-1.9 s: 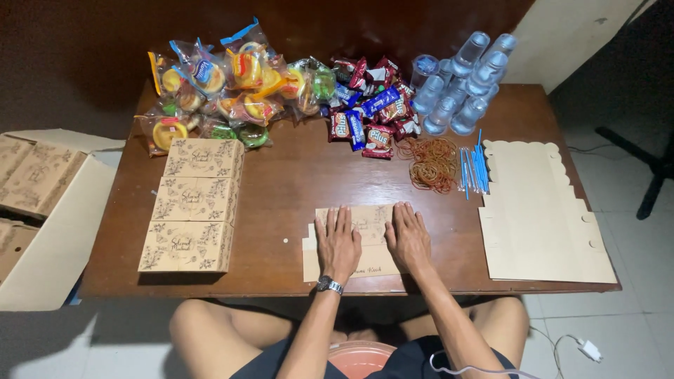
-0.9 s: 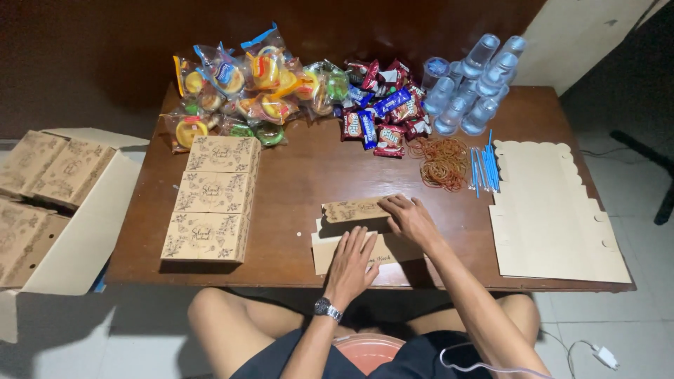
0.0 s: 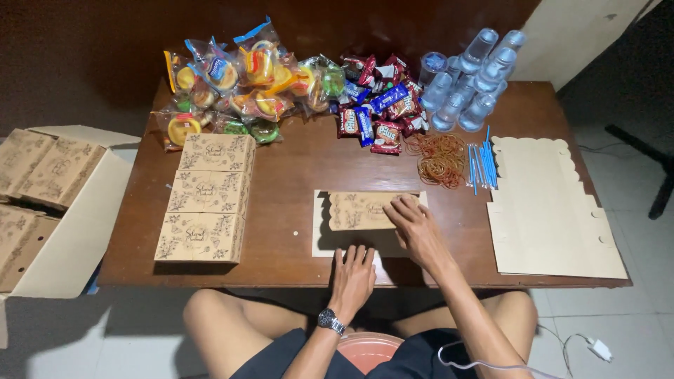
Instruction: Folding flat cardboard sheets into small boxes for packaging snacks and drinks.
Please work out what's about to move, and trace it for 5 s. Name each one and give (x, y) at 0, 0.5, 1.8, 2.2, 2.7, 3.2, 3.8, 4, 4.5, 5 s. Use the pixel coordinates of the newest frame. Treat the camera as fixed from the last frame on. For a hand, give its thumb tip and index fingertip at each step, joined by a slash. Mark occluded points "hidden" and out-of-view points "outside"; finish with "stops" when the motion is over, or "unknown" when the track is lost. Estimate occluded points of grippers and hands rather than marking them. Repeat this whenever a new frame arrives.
left hand: (372, 268)/(372, 249) (378, 277)/(374, 281) (368, 221)/(358, 198) (371, 220)/(359, 198) (402, 209)/(396, 191) (326, 217)/(319, 199) (318, 225)/(315, 212) (318, 230)/(314, 218) (356, 245)/(354, 234) (403, 263)/(384, 238)
right hand: (401, 229)/(385, 206) (391, 256)/(381, 232) (362, 209)/(370, 190) (392, 209)/(405, 189) (398, 213)/(405, 191) (390, 211)/(404, 191) (374, 262)/(370, 232) (391, 196)/(400, 183) (419, 246)/(425, 238) (423, 252)/(433, 247)

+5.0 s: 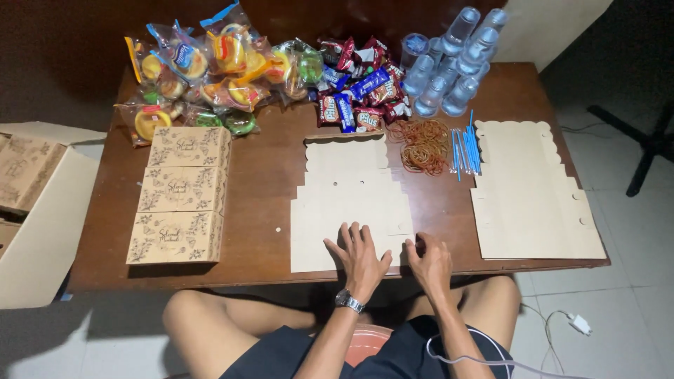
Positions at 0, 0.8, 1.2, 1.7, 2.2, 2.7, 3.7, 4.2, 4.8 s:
left hand: (387, 254)/(367, 229) (381, 254)/(369, 230) (354, 244)/(360, 227) (378, 260)/(379, 241) (378, 260)/(379, 240) (378, 261)/(378, 241) (379, 259)/(378, 236) (378, 259)/(365, 218) (381, 258)/(371, 227)
right hand: (407, 241)/(418, 235) (396, 247)/(392, 238) (384, 251)/(386, 242) (385, 251)/(382, 238) (391, 277)/(385, 264) (383, 263)/(383, 243) (388, 223)/(387, 216) (377, 228)/(382, 214) (382, 211)/(378, 195)

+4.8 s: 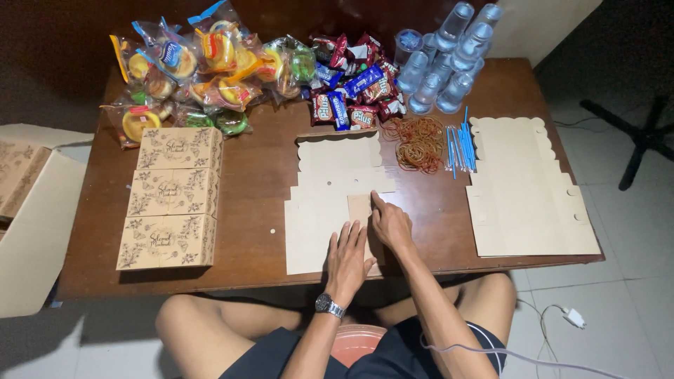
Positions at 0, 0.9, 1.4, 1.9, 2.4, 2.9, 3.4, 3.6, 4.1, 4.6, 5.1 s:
left hand: (375, 259)/(366, 228) (374, 262)/(364, 230) (375, 261)/(364, 229) (370, 262)/(361, 228) (349, 265)/(340, 238) (311, 273)/(291, 258) (324, 279)/(298, 257) (320, 281)/(287, 260) (329, 280)/(312, 254) (304, 270)/(285, 254) (336, 280)/(330, 254)
right hand: (376, 212)/(372, 195) (378, 245)/(377, 233) (371, 211)/(373, 203) (365, 222)/(366, 207) (340, 221)/(343, 205) (337, 225)/(338, 207) (327, 230)/(339, 207) (327, 230)/(339, 207) (327, 230)/(339, 207) (320, 240)/(339, 207) (332, 224)/(339, 208)

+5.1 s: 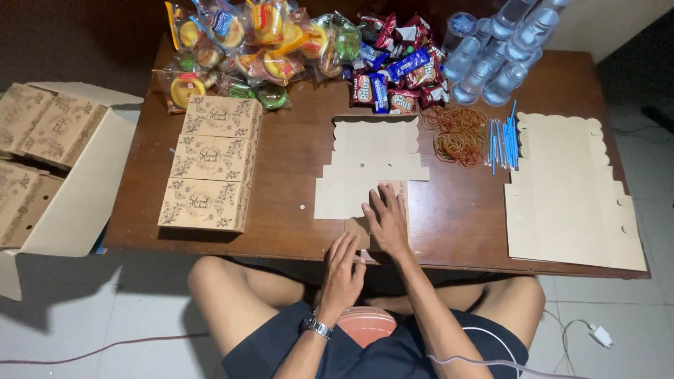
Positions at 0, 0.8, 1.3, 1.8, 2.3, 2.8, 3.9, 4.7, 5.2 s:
left hand: (361, 261)/(358, 235) (362, 256)/(354, 225) (360, 285)/(352, 248) (353, 242)/(348, 214) (339, 224)/(316, 208) (350, 226)/(334, 198) (366, 217)/(354, 197) (361, 228)/(352, 209) (362, 232)/(352, 210)
right hand: (362, 206)/(370, 192) (353, 218)/(370, 192) stops

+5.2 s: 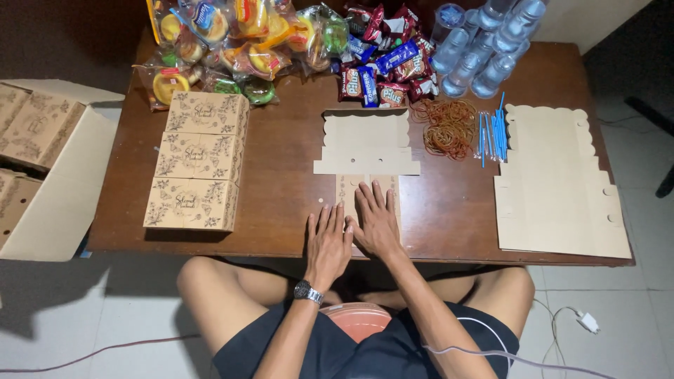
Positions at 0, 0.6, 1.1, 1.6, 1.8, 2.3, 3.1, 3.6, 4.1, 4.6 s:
left hand: (353, 228)/(342, 205) (346, 198)/(319, 176) (348, 197)/(345, 174) (346, 199)/(344, 174) (346, 196)/(343, 171) (342, 171)/(337, 150) (341, 188)/(337, 169) (340, 176)/(338, 157) (350, 172)/(348, 160) (380, 196)/(382, 176)
right hand: (346, 218)/(356, 191) (354, 206)/(355, 191) (354, 208)/(356, 185) (352, 201)/(347, 174) (353, 198)/(346, 176) (350, 198)/(345, 175) (350, 198)/(347, 176) (350, 199)/(347, 177) (350, 199)/(345, 183) (390, 189)/(387, 175)

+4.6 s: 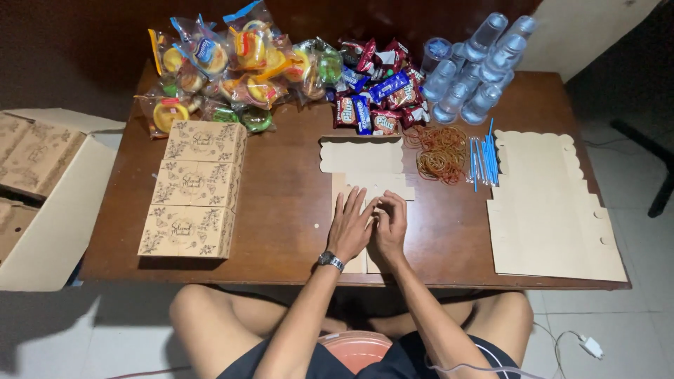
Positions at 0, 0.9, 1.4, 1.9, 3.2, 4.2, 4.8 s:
flat brown cardboard box blank with floral print: (363, 205) (361, 206) (360, 205) (360, 206) (361, 206) (355, 210) (390, 224)
left hand: (375, 221)/(377, 201) (381, 222)/(378, 202) (379, 223)/(375, 200) (379, 222)/(375, 199) (377, 223)/(375, 200) (336, 214)/(327, 197) (328, 255)/(323, 234)
right hand: (385, 213)/(382, 200) (388, 190)/(387, 184) (381, 192)/(388, 173) (386, 202)/(387, 188) (382, 204)/(388, 191) (350, 220)/(367, 194) (374, 230)/(381, 220)

